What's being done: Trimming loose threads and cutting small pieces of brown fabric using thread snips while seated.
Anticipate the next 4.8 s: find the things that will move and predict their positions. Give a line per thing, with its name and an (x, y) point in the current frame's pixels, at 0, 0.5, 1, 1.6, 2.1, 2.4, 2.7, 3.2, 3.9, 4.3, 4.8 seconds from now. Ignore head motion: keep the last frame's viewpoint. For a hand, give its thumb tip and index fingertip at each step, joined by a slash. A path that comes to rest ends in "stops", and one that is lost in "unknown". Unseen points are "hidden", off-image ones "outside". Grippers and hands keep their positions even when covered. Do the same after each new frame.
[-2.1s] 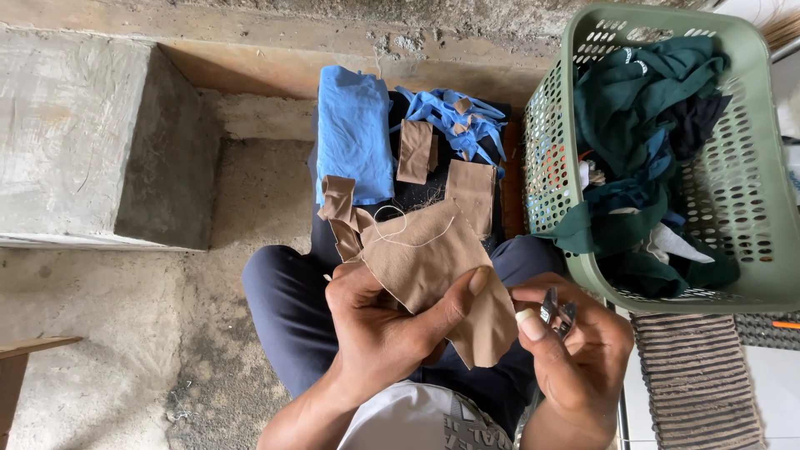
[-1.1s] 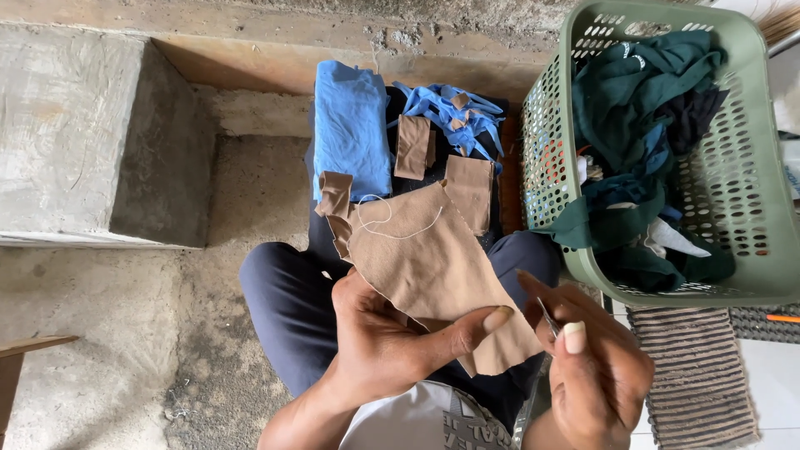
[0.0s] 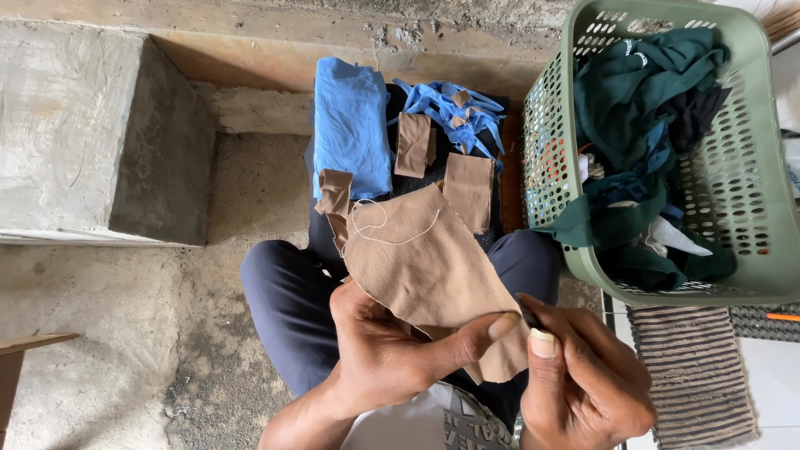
long brown fabric strip: (429, 269) (431, 266) (430, 267) (438, 277) (434, 282) (439, 286) (443, 290) (441, 292) (437, 290) (438, 289) (437, 283)
metal thread snips: (532, 321) (538, 312) (535, 321) (557, 339) (567, 318) (536, 314) (534, 317) (533, 319) (529, 317) (549, 319) (558, 347)
left hand: (498, 315)/(440, 325) (498, 311)/(447, 318) (506, 312)/(455, 336) (483, 301)/(422, 324) (483, 299)/(399, 342) (493, 312)/(421, 350) (501, 317)/(422, 353) (501, 320)/(432, 352) (500, 317)/(420, 352) (500, 316)/(433, 348) (489, 310)/(414, 346)
right hand: (541, 323)/(530, 312) (544, 318)/(538, 295) (543, 323)/(536, 305) (526, 321)/(529, 312) (575, 329)/(570, 292) (541, 323)/(545, 294) (543, 321)/(545, 297) (545, 325)/(543, 299) (541, 323)/(536, 298) (555, 329)/(558, 295) (521, 319)/(527, 326)

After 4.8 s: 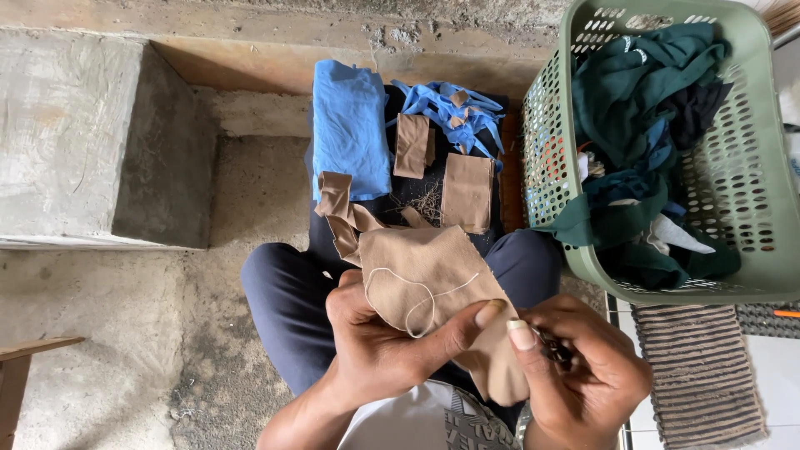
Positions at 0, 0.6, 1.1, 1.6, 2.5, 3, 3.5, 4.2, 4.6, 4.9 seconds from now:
metal thread snips: (554, 349) (523, 318) (522, 321) (522, 318) (530, 314) (545, 347) (527, 324) (526, 320) stops
left hand: (482, 312)/(408, 349) (490, 320)/(416, 353) (491, 323)/(423, 356) (494, 321)/(420, 354) (494, 317)/(408, 359) (479, 307)/(403, 355) (490, 323)/(421, 351) (492, 327)/(437, 345) (496, 324)/(427, 352) (489, 322)/(414, 358)
right hand: (517, 321)/(523, 327) (530, 325)/(531, 296) (532, 327)/(532, 298) (529, 324)/(532, 296) (542, 320)/(539, 301) (510, 323)/(523, 320) (529, 333)/(543, 294) (533, 328)/(541, 301) stops

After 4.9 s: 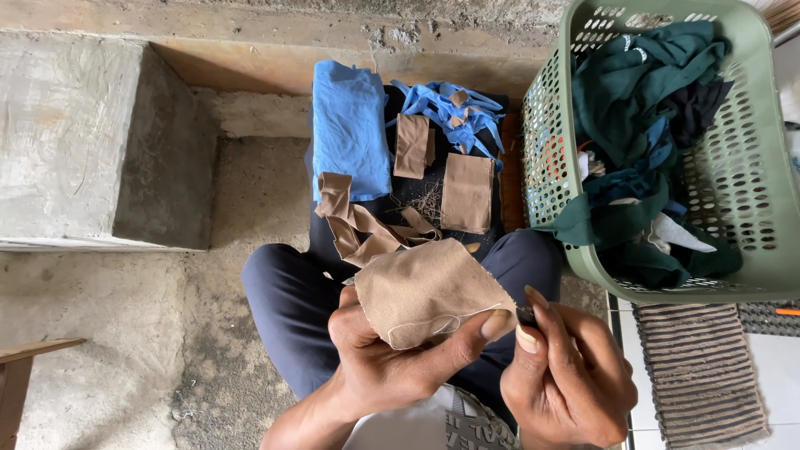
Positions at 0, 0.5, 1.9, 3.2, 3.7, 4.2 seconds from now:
metal thread snips: (526, 318) (526, 320) (526, 320) (553, 350) (533, 321) (521, 324)
left hand: (490, 322)/(415, 359) (487, 323)/(426, 354) (502, 328)/(478, 313) (481, 321)/(441, 334) (494, 327)/(471, 301) (492, 328)/(473, 302)
right hand: (534, 325)/(537, 303) (534, 325)/(536, 296) (534, 331)/(537, 300) (516, 319)/(526, 321) (535, 324)/(539, 286) (527, 330)/(536, 296)

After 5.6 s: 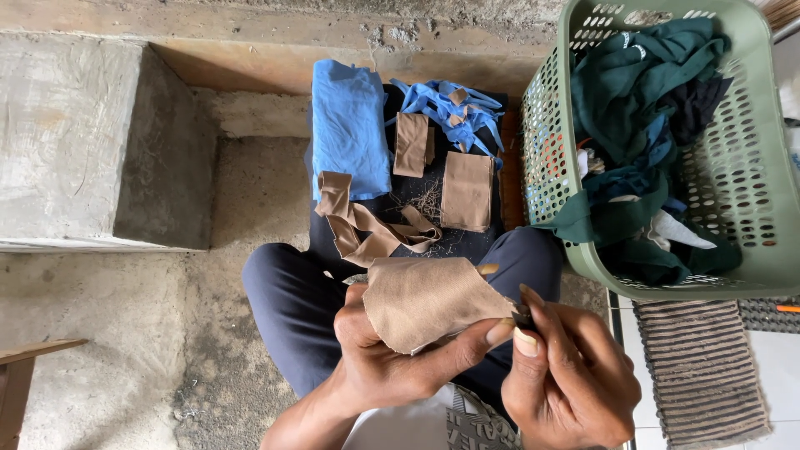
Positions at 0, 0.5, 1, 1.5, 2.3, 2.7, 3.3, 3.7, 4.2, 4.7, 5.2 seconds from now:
long brown fabric strip: (432, 301) (433, 301) (428, 287) (427, 285) (432, 296) stops
metal thread snips: (524, 319) (524, 315) (552, 342) (532, 323) (521, 329) stops
left hand: (497, 331)/(475, 313) (497, 332)/(473, 317) (480, 315)/(430, 340) (478, 321)/(460, 300) (482, 328)/(469, 307) (487, 328)/(467, 313) (489, 330)/(466, 323) (483, 328)/(460, 326) (489, 332)/(469, 316) stops
right hand: (531, 326)/(530, 296) (536, 324)/(532, 300) (517, 315)/(523, 321) (539, 331)/(539, 294) (528, 332)/(524, 296) (532, 333)/(526, 297) (534, 331)/(525, 308) (525, 338)/(524, 298) (529, 333)/(523, 296) stops

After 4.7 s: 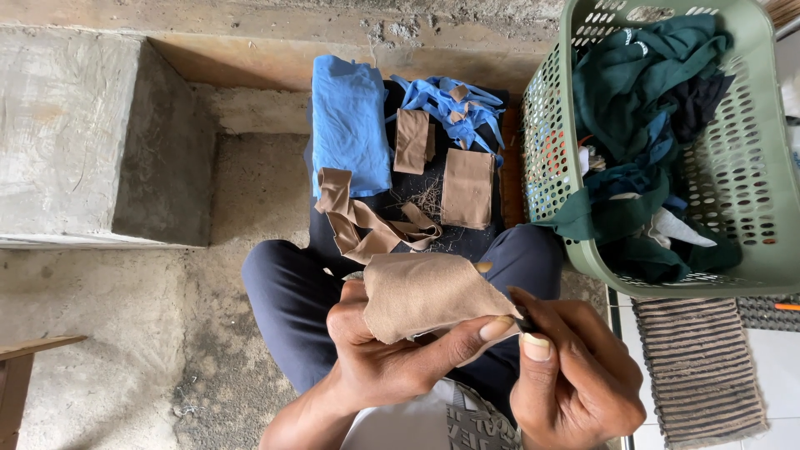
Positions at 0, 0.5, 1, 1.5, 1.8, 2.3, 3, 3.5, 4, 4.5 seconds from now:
long brown fabric strip: (432, 295) (430, 295) (429, 294) (431, 296) (431, 294) (427, 279) (432, 281) stops
metal thread snips: (526, 323) (526, 326) (527, 325) (528, 322) (549, 343) (551, 331) (529, 327) (528, 323) (528, 319) (536, 317)
left hand: (495, 332)/(474, 315) (491, 330)/(471, 311) (492, 332)/(470, 324) (489, 332)/(470, 311) (482, 325)/(473, 312) (482, 311)/(410, 349) (484, 317)/(464, 305) (492, 318)/(436, 347) (487, 323)/(440, 346) (497, 323)/(444, 341)
right hand: (533, 328)/(526, 294) (532, 329)/(528, 292) (536, 328)/(523, 303) (537, 327)/(524, 304) (511, 316)/(514, 317) (567, 342)/(532, 286) (534, 329)/(531, 303) (534, 325)/(523, 296) (537, 322)/(524, 303) (542, 322)/(534, 290)

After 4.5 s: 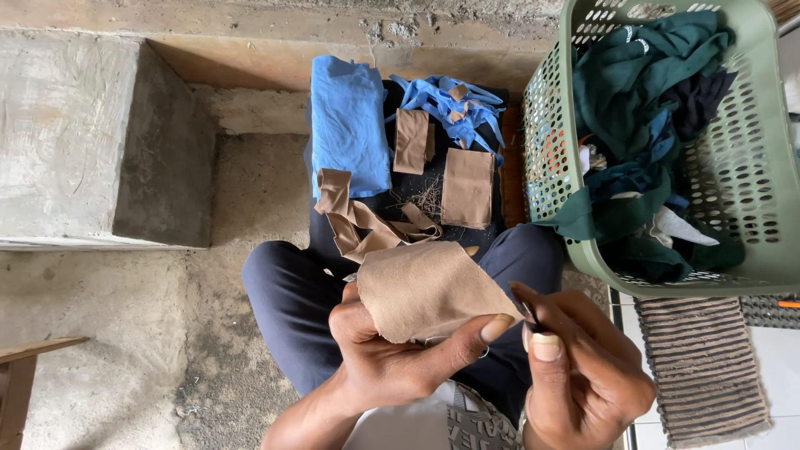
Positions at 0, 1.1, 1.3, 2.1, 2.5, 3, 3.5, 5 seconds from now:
long brown fabric strip: (429, 290) (438, 296) (438, 296) (424, 274) (419, 258) (418, 248) (424, 239) (444, 209)
metal thread snips: (534, 321) (529, 319) (529, 319) (549, 338) (547, 329) (556, 323) (581, 305) (675, 266)
left hand: (494, 327)/(440, 346) (501, 335)/(464, 335) (505, 332)/(467, 339) (469, 299)/(395, 344) (445, 258)/(404, 294) (416, 233)/(386, 278) (388, 216)/(344, 264) (336, 193)/(333, 181)
right hand: (540, 327)/(532, 294) (534, 325)/(529, 297) (536, 325)/(531, 303) (507, 319)/(519, 330) (507, 310)/(517, 330) (515, 306)/(530, 329) (548, 299)/(557, 315) (647, 270)/(652, 272)

